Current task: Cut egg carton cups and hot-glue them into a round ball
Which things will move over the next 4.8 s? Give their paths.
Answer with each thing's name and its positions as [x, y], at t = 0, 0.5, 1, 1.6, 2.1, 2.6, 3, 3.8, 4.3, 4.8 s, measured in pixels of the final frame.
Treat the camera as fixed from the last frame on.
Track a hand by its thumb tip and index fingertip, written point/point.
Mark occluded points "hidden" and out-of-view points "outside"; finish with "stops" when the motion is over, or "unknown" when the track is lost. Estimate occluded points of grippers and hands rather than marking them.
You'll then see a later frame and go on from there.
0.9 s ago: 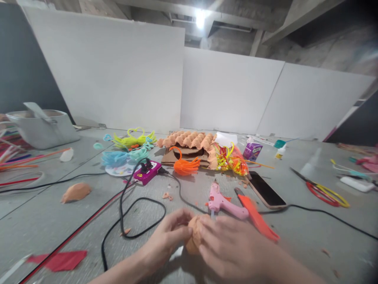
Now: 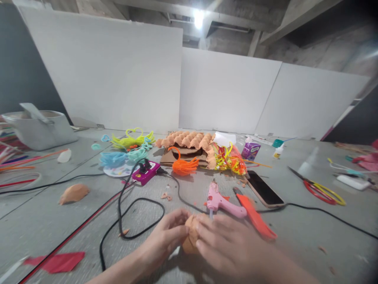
peach egg carton ball: [191, 234] [198, 225] [199, 228] [193, 226] [186, 215] [180, 206] [188, 217] [189, 226] [188, 218] [194, 227]
left hand: [195, 230]/[196, 223] [197, 244]/[197, 209] [196, 250]/[197, 215] [191, 239]/[196, 219] [190, 223]/[186, 208] [184, 214]/[177, 198] [190, 227]/[186, 210] [187, 232]/[192, 218] [182, 232]/[186, 210] [186, 242]/[192, 219]
right hand: [206, 251]/[197, 246] [208, 224]/[204, 204] [211, 236]/[203, 208] [208, 219]/[210, 231] outside outside [222, 213]/[214, 213] [212, 227]/[198, 228] [199, 216]/[195, 215] [203, 225]/[193, 219]

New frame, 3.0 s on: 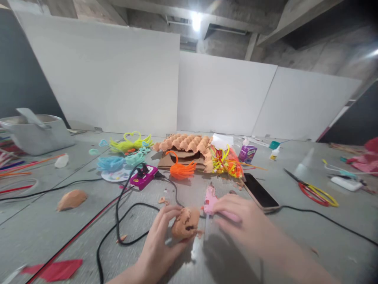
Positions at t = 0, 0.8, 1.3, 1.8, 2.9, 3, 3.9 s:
peach egg carton ball: [185, 223] [186, 232] [185, 224] [191, 233] [193, 243] [194, 246] [192, 243]
left hand: [187, 233]/[183, 217] [185, 237]/[189, 224] [179, 238]/[183, 216] [183, 248]/[188, 225] [191, 257]/[194, 226] [192, 262]/[195, 228] [185, 261]/[191, 223]
right hand: [217, 220]/[210, 220] [209, 233]/[195, 234] [196, 223]/[192, 221] [200, 231]/[190, 225] [198, 230]/[196, 235] [198, 231]/[198, 238] [200, 228]/[192, 226]

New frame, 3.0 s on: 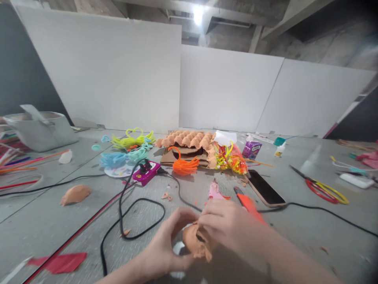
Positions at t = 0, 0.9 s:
right hand: [202, 226]/[202, 233] [204, 222]/[196, 221]

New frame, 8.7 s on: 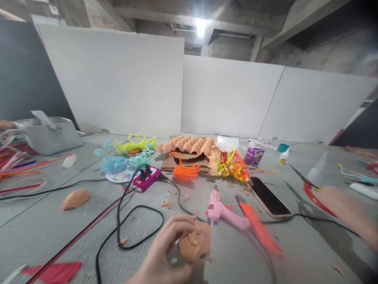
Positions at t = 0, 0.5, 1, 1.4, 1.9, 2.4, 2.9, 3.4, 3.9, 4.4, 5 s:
peach egg carton ball: [195, 241] [195, 236] [199, 242] [191, 229] [195, 237] [194, 238] [199, 244] [200, 247] [199, 241] [197, 245] [201, 261]
scissors with red and yellow handles: [317, 192] [319, 194] [323, 200] stops
left hand: [186, 263]/[195, 232] [194, 250]/[192, 225] [192, 253]/[194, 226] [183, 242]/[185, 221] [183, 248]/[196, 235] [195, 252]/[191, 228] [187, 256]/[200, 242] [195, 259]/[204, 234] [196, 255]/[195, 226] [197, 258]/[192, 230] [200, 283]/[196, 236]

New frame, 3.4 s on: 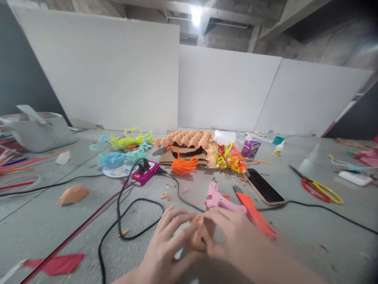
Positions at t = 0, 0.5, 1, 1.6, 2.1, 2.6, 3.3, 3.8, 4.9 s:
peach egg carton ball: [200, 234] [199, 228] [197, 231] [201, 246] [203, 265] [196, 274] [199, 264] [198, 257] [197, 256]
left hand: [195, 245]/[203, 222] [196, 242]/[194, 215] [197, 244]/[192, 219] [200, 265]/[196, 224] outside/[203, 236] outside/[218, 247] outside/[206, 246] [197, 272]/[202, 238] [196, 244]/[200, 231]
right hand: [208, 232]/[204, 234] [209, 222]/[205, 227] [207, 222]/[198, 227] [212, 234]/[200, 240] [211, 265]/[198, 268] outside outside [210, 274]/[207, 273] [205, 269]/[204, 260]

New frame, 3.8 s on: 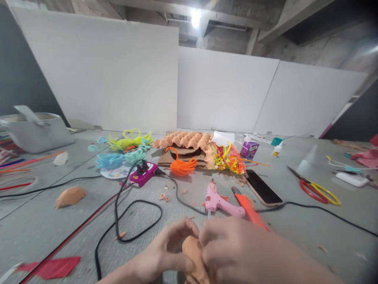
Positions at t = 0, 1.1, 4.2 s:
peach egg carton ball: [196, 260] [195, 258] [181, 221]
scissors with red and yellow handles: [312, 187] [312, 187] [241, 232]
left hand: [194, 274]/[200, 240] [194, 246]/[198, 233] [187, 237]/[178, 206]
right hand: [208, 277]/[205, 275] [203, 272]/[202, 262] [243, 253]/[235, 222]

